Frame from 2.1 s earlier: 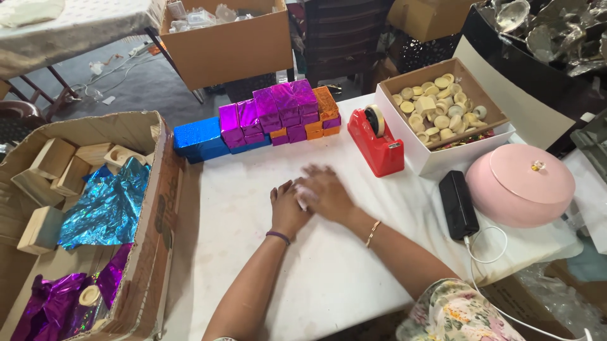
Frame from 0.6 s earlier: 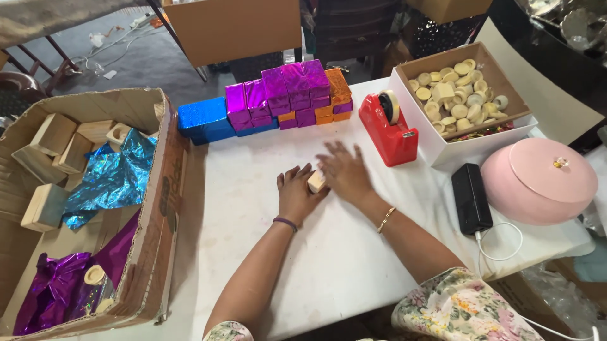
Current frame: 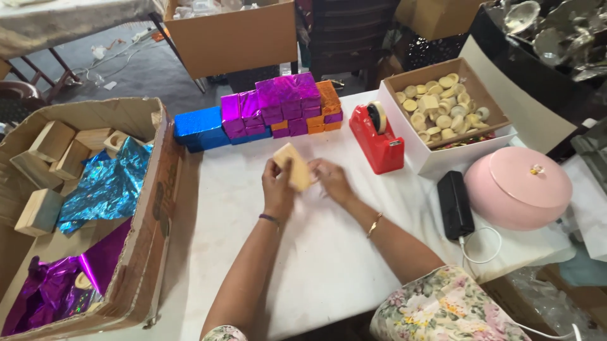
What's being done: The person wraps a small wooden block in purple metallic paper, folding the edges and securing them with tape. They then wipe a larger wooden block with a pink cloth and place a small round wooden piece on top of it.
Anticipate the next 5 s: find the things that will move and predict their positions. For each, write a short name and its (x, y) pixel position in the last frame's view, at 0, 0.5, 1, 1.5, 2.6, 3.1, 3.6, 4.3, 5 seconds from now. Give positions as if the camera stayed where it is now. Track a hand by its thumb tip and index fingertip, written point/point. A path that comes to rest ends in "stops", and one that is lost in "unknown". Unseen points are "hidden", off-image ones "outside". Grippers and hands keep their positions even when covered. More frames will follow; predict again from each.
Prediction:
wooden block with swivel lid: (293, 167) (296, 168) (316, 187) (312, 186) (309, 176) (318, 174) (261, 171) (294, 184) (309, 170)
pink cloth: (315, 174) (300, 169) (316, 163) (310, 167) (317, 152) (329, 148) (309, 191) (293, 171) hidden
left hand: (292, 162)/(291, 160) (282, 159)/(287, 146) (302, 165)/(305, 155) (295, 162)/(307, 158) (314, 166)/(312, 154) (317, 172)/(320, 160) (237, 158)/(254, 150) (281, 157)/(293, 155) (313, 165)/(293, 138)
right hand: (314, 166)/(309, 165) (303, 173)/(303, 156) (316, 165)/(311, 155) (309, 167)/(305, 153) (315, 158)/(315, 147) (330, 148)/(327, 151) (308, 182)/(309, 186) (304, 179)/(294, 172) (307, 172)/(300, 171)

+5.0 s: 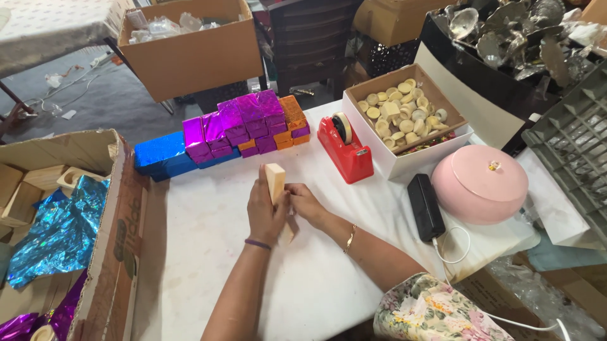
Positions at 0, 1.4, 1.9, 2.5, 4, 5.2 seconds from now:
wooden block with swivel lid: (279, 194) (274, 198) (270, 196) (274, 196) (280, 199) (291, 198)
pink cloth: hidden (280, 188) (277, 191) (280, 191) (297, 175) (298, 175)
left hand: (283, 189)/(260, 164) (265, 180)/(267, 172) (260, 178)/(269, 172) (262, 176)/(271, 169) (275, 175)/(288, 182) (289, 179)/(294, 173)
right hand: (279, 194)/(272, 194) (280, 194)/(282, 192) (278, 199)/(276, 186) (281, 196)/(278, 185) (293, 179)/(299, 174) (295, 179)/(296, 171)

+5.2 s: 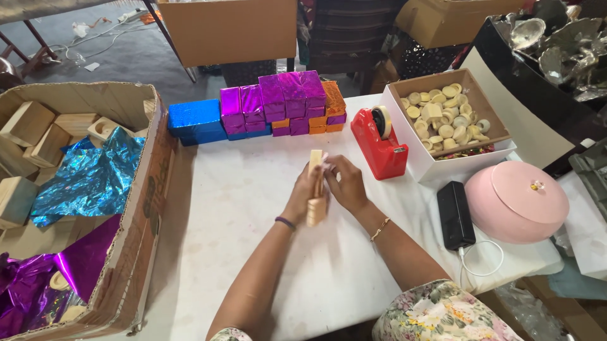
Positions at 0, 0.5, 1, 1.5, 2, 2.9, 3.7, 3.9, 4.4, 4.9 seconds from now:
wooden block with swivel lid: (316, 188) (315, 197) (320, 194) (318, 196) (315, 200) (311, 186) (328, 174) stops
left hand: (318, 168)/(322, 162) (309, 164)/(320, 160) (317, 165)/(314, 154) (315, 165)/(316, 158) (308, 164)/(314, 159) (317, 166)/(303, 154) (313, 190)/(312, 173) (309, 191)/(306, 164) (316, 185)/(308, 167) (315, 190)/(307, 169)
right hand: (325, 169)/(327, 161) (320, 171)/(320, 163) (320, 170)/(320, 167) (321, 173)/(322, 170) (316, 176)/(315, 170) (337, 160)/(337, 163) (425, 116)/(422, 117) (430, 125)/(435, 123) (448, 112)/(452, 110) (424, 122)/(423, 123)

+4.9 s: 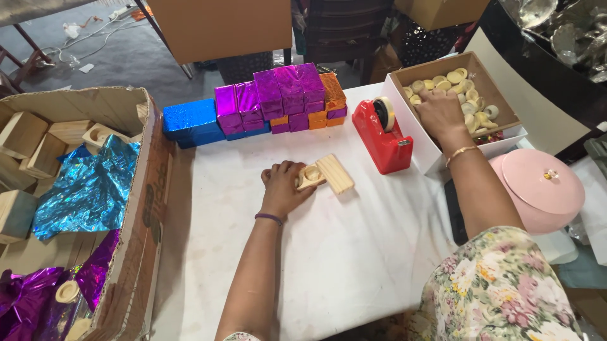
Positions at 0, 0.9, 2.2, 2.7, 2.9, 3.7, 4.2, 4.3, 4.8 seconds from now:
wooden block with swivel lid: (322, 175) (323, 179) (323, 197) stops
pink cloth: hidden hidden (342, 167) (325, 170) (334, 177) (328, 168) (324, 162) (329, 167) (323, 168)
left hand: (314, 189)/(305, 168) (316, 193)/(307, 165) (312, 169)/(320, 158) (308, 164)/(314, 160) (311, 167)/(317, 159) (313, 169)/(318, 166) (315, 172)/(316, 160) (315, 173)/(318, 161) (308, 165)/(312, 157)
right hand: (426, 111)/(425, 112) (426, 101)/(428, 100) (330, 164)/(333, 161) (321, 176)/(323, 154) (326, 174)/(324, 166) (331, 180)/(318, 167) (328, 173)/(319, 161) (331, 175)/(322, 158) (321, 175)/(317, 163)

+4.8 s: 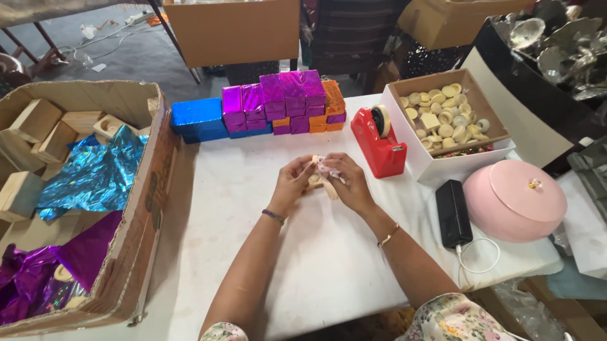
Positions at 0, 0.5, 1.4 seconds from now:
pink cloth: (328, 169) (338, 175) (335, 179)
small round wooden piece: (316, 159) (325, 173) (321, 168)
left hand: (314, 166)/(318, 159) (328, 179)/(323, 165) (322, 171)/(324, 166)

